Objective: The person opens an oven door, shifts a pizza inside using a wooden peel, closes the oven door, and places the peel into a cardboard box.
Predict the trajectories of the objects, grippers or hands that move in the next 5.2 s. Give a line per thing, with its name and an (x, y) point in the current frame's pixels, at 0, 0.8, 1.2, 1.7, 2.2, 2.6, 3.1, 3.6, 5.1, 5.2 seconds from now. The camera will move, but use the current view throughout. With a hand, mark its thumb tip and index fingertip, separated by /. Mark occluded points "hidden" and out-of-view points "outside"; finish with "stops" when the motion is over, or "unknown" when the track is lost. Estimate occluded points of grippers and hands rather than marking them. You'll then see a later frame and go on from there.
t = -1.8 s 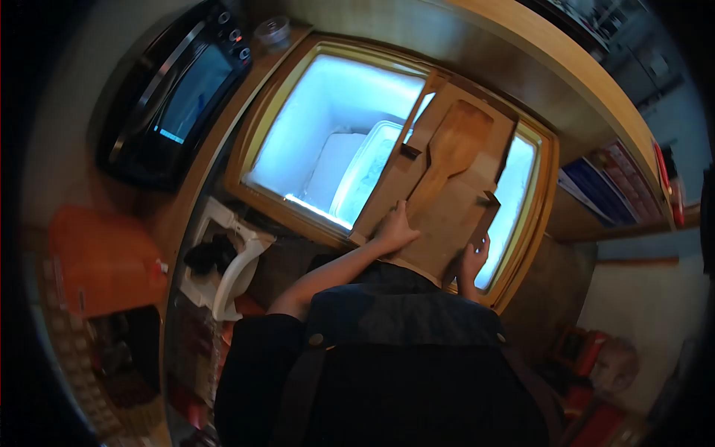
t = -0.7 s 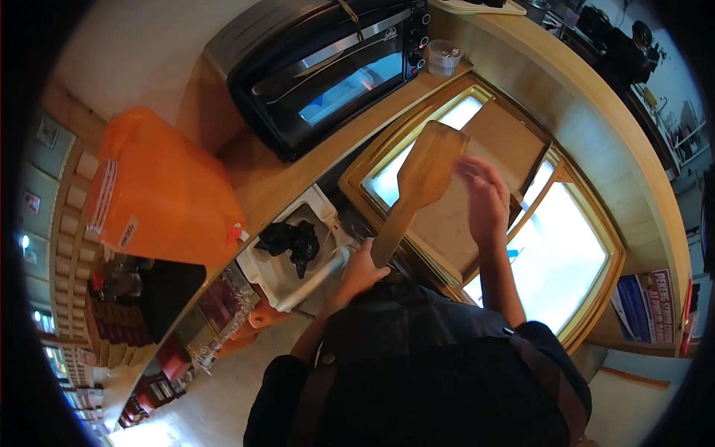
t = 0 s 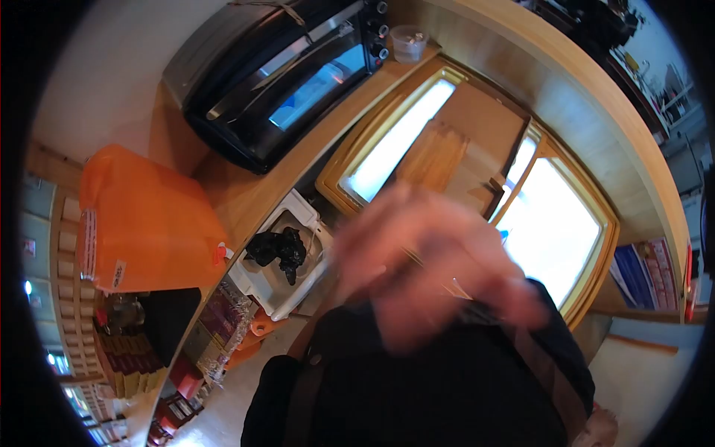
wooden pizza peel: (422, 179) (389, 211) (334, 220) (365, 198) (434, 183) (495, 188) (488, 191) (304, 250) (348, 181) (362, 181)
open cardboard pizza box: (460, 173) (460, 173) (460, 173) (460, 173) (470, 184) (521, 228) (547, 209) (537, 200) stops
left hand: (384, 265)/(372, 239) (384, 293)/(365, 272) (355, 308)/(331, 290) (367, 275)/(347, 250) (402, 258)/(392, 225) (440, 250)/(442, 219) (438, 278)/(428, 250) (373, 298)/(366, 298) (352, 249)/(319, 208) (361, 256)/(331, 215)
right hand: (422, 364)/(361, 327) (425, 152)/(432, 132) (304, 38)/(318, 29) (326, 68)/(332, 58) (466, 213)/(480, 189) (494, 276)/(505, 263) (513, 229)/(531, 219) (372, 170)/(370, 162) (403, 125)/(343, 114) (425, 130)/(358, 114)

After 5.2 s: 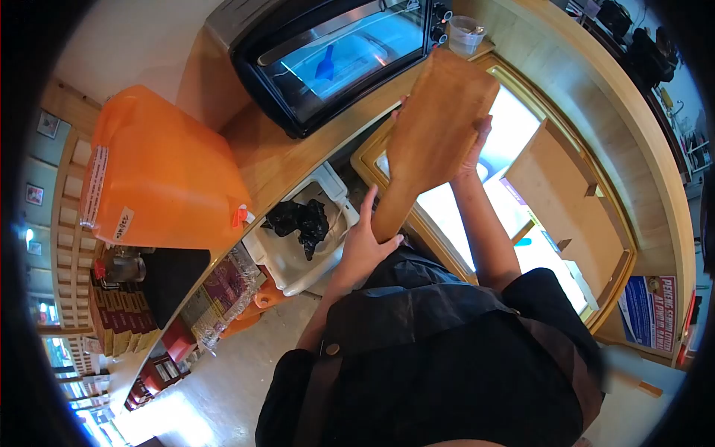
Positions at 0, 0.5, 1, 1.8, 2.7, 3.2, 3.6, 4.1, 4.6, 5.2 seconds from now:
wooden pizza peel: (420, 159) (486, 180) (525, 234) (500, 269) (496, 265) (495, 270) (540, 230) (550, 238) (555, 247) (570, 252)
left hand: (401, 239)/(376, 190) (430, 257)/(416, 236) (456, 285)/(445, 261) (445, 302)/(436, 280) (438, 300)/(428, 279) (440, 308)/(430, 286) (511, 283)/(499, 261) (517, 287)/(513, 285) (525, 304)/(522, 295) (517, 302)/(518, 294)
right hand: (497, 118)/(426, 89) (561, 150)/(516, 118) (590, 198)/(568, 174) (550, 211)/(529, 187) (560, 225)/(526, 204) (559, 243)/(527, 224) (561, 258)/(544, 245) (555, 266)/(551, 255) (537, 282)/(540, 274) (538, 294)/(539, 285)

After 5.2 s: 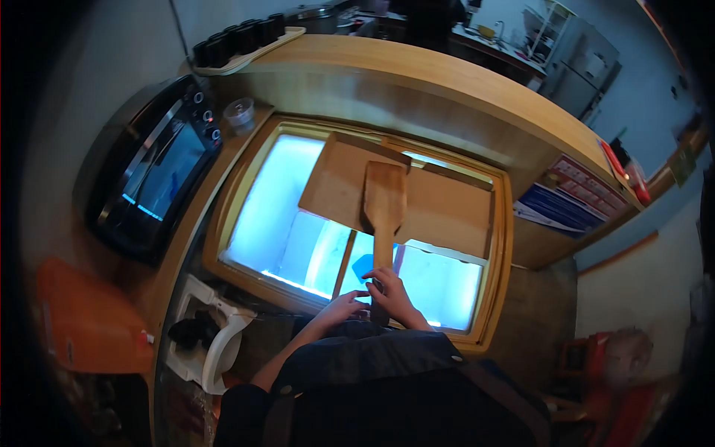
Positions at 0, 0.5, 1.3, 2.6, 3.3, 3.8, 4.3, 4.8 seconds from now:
left hand: (366, 304)/(370, 296) (370, 299)/(372, 291) (365, 286)/(367, 287) stops

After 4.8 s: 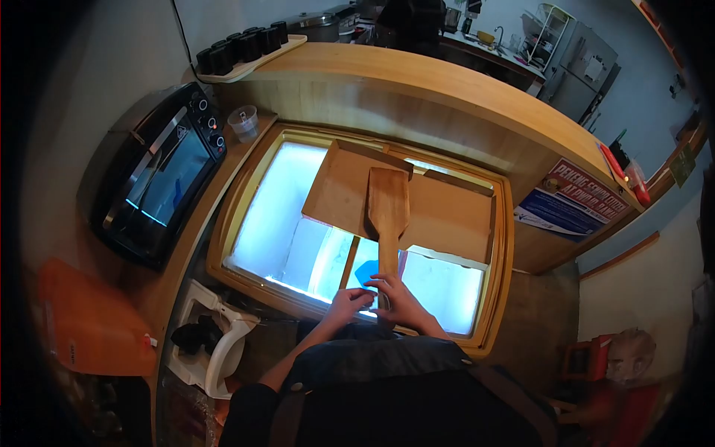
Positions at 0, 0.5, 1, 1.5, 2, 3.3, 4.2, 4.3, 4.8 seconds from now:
left hand: (372, 296)/(375, 298) (375, 315)/(376, 310) (376, 316)/(377, 309) (377, 316)/(375, 311) (381, 312)/(379, 309) (369, 321)/(366, 318) (336, 339)/(332, 338) (338, 335)/(335, 335) (344, 312)/(345, 302)
right hand: (375, 307)/(370, 287) (371, 319)/(361, 300) (368, 319)/(359, 299) (366, 318)/(358, 302) (372, 318)/(362, 298) (359, 328)/(347, 308) (333, 344)/(316, 334) (337, 341)/(321, 332) (362, 298)/(361, 276)

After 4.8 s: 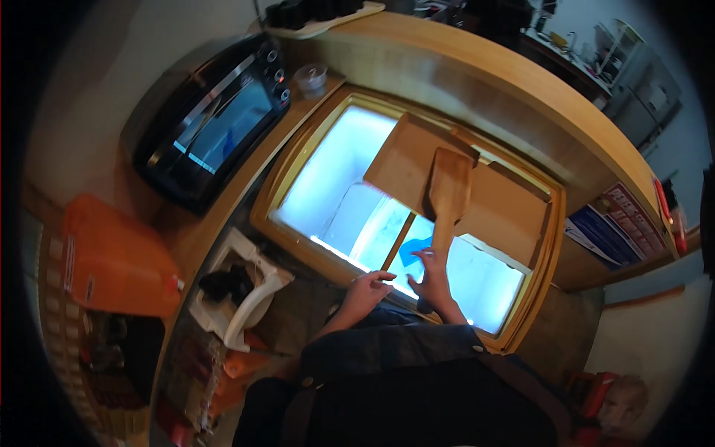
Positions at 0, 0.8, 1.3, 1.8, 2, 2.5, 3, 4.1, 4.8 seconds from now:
wooden pizza peel: (446, 218) (452, 214) (304, 170) (154, 138) (143, 114) (140, 110) (143, 108) (227, 200) (177, 214)
glass oven door: (216, 121) (216, 121) (216, 121) (216, 121) (216, 121) (216, 121) (216, 121) (272, 178) (267, 193)
left hand: (391, 287)/(393, 277) (404, 281)/(406, 271) (336, 269)/(340, 248) (184, 172)/(183, 164) (165, 136)/(170, 137) (164, 125)/(169, 129) (165, 126)/(171, 129) (233, 264)/(229, 241) (179, 259)/(182, 232)
right hand: (410, 276)/(414, 254) (437, 262)/(440, 254) (324, 254)/(321, 237) (222, 128)/(223, 123) (211, 102)/(216, 96) (210, 102)/(211, 95) (211, 83)/(212, 83) (309, 176)/(287, 184) (317, 193)/(293, 203)

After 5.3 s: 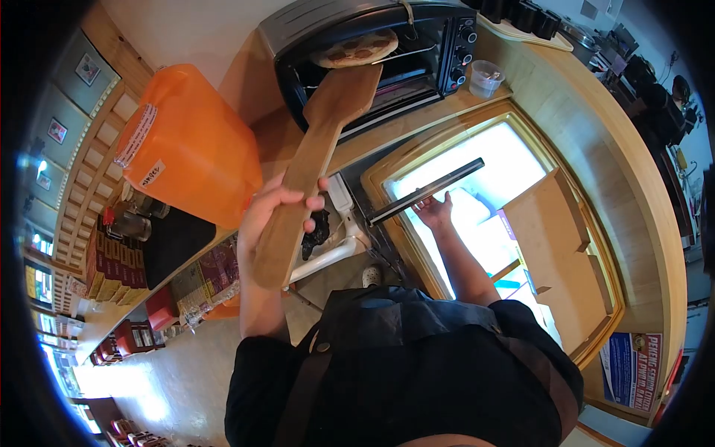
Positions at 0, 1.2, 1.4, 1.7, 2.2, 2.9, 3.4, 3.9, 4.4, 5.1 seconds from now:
wooden pizza peel: (321, 140) (359, 129) (347, 133) (321, 137) (325, 152) (319, 130) (337, 138) (378, 100) (374, 125) (302, 131)
left hand: (297, 196)/(315, 164) (341, 182)/(360, 152) (327, 196)/(344, 166) (308, 200)/(321, 167) (297, 225)/(315, 186) (294, 190)/(318, 155) (308, 201)/(332, 168) (354, 132)/(380, 114) (364, 174)/(380, 146) (274, 193)/(296, 158)
right hand: (446, 191)/(421, 188) (460, 199)/(440, 196) (460, 200)/(441, 195) (456, 198)/(437, 195) (449, 197)/(433, 196) (451, 200)/(437, 197) (449, 200)/(435, 198) (459, 202)/(445, 199) (468, 204)/(454, 200) (452, 200)/(438, 196)

